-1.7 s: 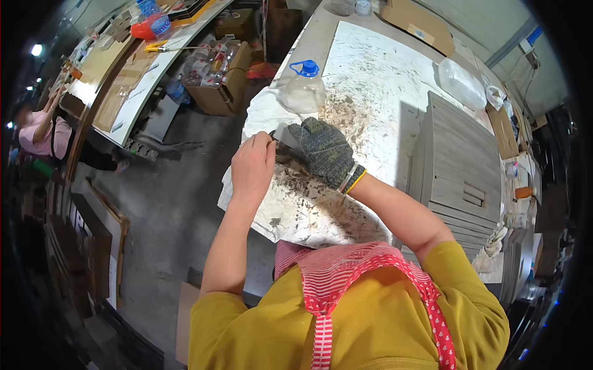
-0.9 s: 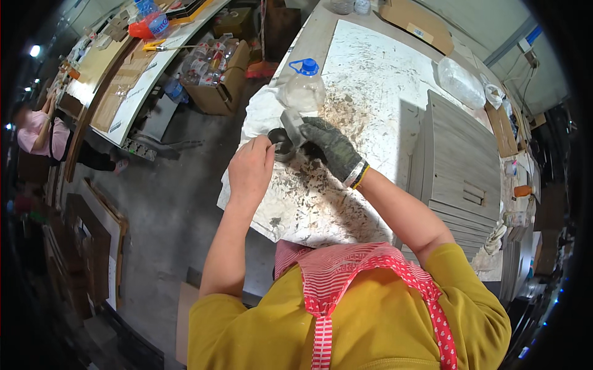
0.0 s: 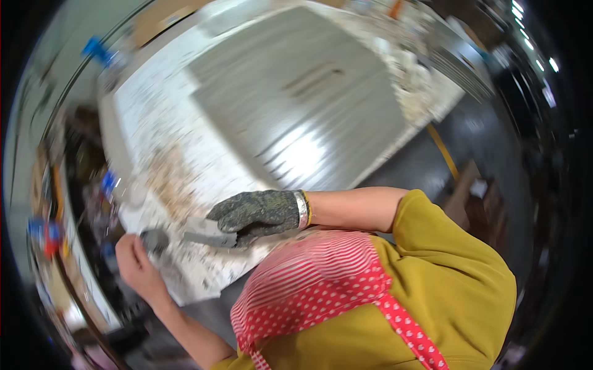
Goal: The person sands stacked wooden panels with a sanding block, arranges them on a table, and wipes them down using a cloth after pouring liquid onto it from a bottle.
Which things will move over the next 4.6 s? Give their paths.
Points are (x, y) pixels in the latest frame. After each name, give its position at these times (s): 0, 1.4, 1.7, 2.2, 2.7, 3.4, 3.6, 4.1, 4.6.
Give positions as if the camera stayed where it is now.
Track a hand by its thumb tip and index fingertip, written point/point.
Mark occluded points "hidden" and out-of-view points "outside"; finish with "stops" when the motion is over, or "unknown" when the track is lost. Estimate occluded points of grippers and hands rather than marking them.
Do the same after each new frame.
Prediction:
grey sanding block: (209, 234) (324, 216) (374, 183) (409, 134) (303, 224) (408, 126) (378, 150) (336, 193) (405, 118)
left hand: (140, 238)/(134, 233) (253, 76)/(249, 65) (246, 81)/(244, 70) (245, 84)/(242, 73) (254, 76)/(251, 65) (244, 84)/(241, 73) stops
right hand: (234, 224)/(216, 222) (331, 229)/(334, 206) (373, 194)/(381, 173) (407, 142)/(415, 131) (314, 238)/(311, 215) (406, 135)/(413, 121) (378, 161)/(387, 143) (340, 206)/(341, 180) (402, 128)/(411, 114)

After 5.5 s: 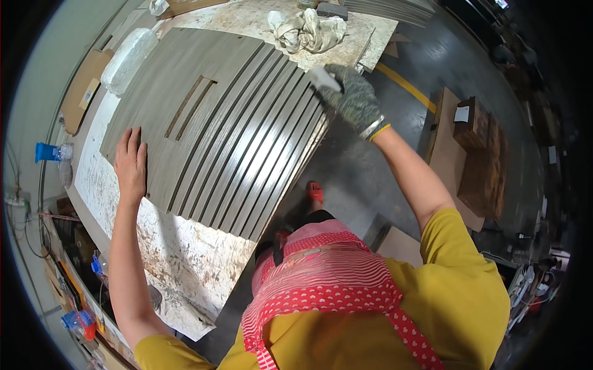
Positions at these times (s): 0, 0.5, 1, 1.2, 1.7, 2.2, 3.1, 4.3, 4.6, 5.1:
grey sanding block: (324, 79) (264, 153) (270, 159) (332, 65) (274, 115) (223, 216) (215, 183) (187, 229) (245, 115) (240, 100)
right hand: (321, 90)/(326, 73) (272, 169)/(270, 144) (271, 173)/(271, 148) (327, 77)/(335, 60) (278, 134)/(280, 107) (239, 226)/(229, 195) (235, 201)/(229, 178) (212, 238)/(198, 220) (253, 129)/(256, 105) (254, 115)/(250, 94)

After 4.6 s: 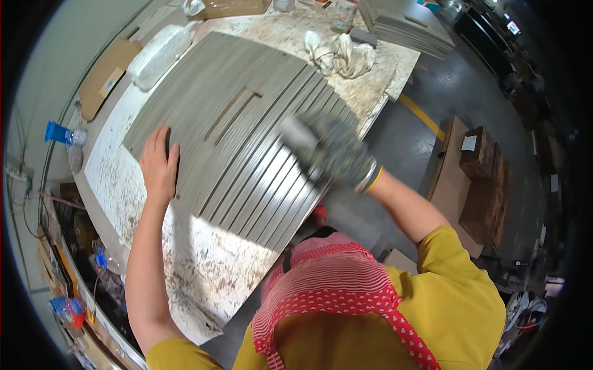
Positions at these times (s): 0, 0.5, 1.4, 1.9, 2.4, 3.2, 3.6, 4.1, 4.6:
grey sanding block: (298, 134) (291, 119) (298, 89) (201, 267) (192, 282) (180, 300) stops
crumpled off-white cloth: (340, 54) (340, 54) (340, 54) (340, 54) (340, 54) (337, 57) (349, 46) (223, 110) (220, 121)
left hand: (175, 146)/(165, 127) (174, 146)/(165, 127) (175, 146)/(167, 128) (183, 139)/(174, 121) (185, 130)/(173, 110) (175, 152)/(167, 130) unknown
right hand: (299, 147)/(301, 124) (297, 132)/(294, 112) (301, 101)/(305, 83) (217, 271)/(201, 249) (170, 309)/(170, 297) (351, 57)/(356, 39) (358, 37)/(363, 28) (261, 127)/(253, 111) (233, 174)/(216, 153)

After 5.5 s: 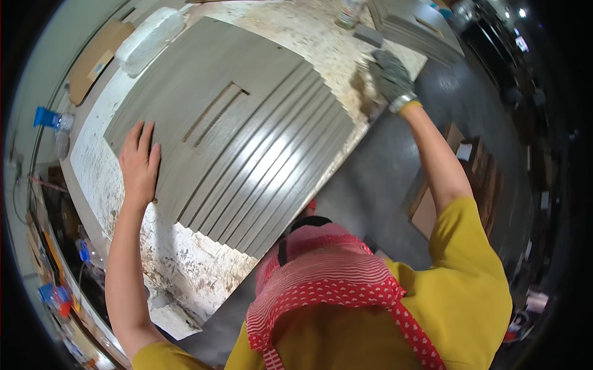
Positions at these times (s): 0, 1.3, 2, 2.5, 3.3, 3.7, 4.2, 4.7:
crumpled off-white cloth: (369, 81) (221, 218) (279, 142) (314, 111) (335, 89) (237, 175) (224, 178) (293, 115)
right hand: (362, 76)/(363, 65) (232, 246)/(220, 235) (272, 187)/(252, 160) (291, 150)/(282, 133) (337, 73)/(334, 64) (231, 220)/(215, 200) (227, 216)/(214, 192) (300, 137)/(304, 118)

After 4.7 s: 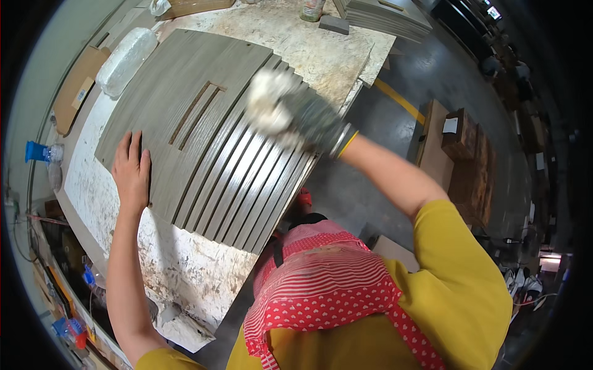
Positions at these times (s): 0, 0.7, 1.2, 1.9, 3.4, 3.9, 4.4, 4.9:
crumpled off-white cloth: (271, 104) (206, 224) (247, 209) (304, 94) (270, 199) (258, 211) (300, 218) (280, 192)
left hand: (146, 150)/(138, 131) (150, 141)/(141, 124) (148, 143)/(140, 124) (141, 154)/(134, 133) (150, 137)/(141, 120) stops
right hand: (282, 124)/(283, 106) (229, 269)/(218, 259) (256, 212)/(237, 196) (309, 121)/(297, 100) (309, 193)/(300, 175) (280, 219)/(262, 198) (317, 203)/(307, 189) (270, 234)/(253, 220)

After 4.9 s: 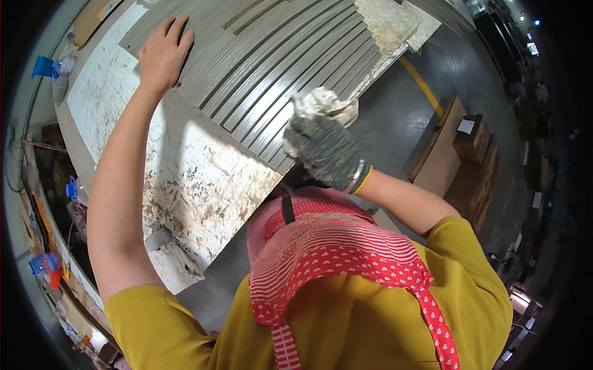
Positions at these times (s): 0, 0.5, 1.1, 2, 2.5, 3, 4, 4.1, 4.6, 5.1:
crumpled off-white cloth: (320, 113) (309, 124) (349, 81) (361, 61) (366, 58) (370, 59) (376, 61) (363, 76) (373, 58) (384, 54)
left hand: (188, 34)/(182, 17) (192, 31)/(186, 14) (189, 33)/(183, 16) (175, 42)/(174, 24) stops
right hand: (298, 158)/(283, 137) (297, 162)/(279, 146) (334, 108)/(325, 93) (351, 84)/(344, 69) (355, 83)/(348, 60) (370, 66)/(370, 58) (357, 88)/(353, 67) (351, 96)/(343, 75) (367, 76)/(366, 56) (379, 72)/(375, 51)

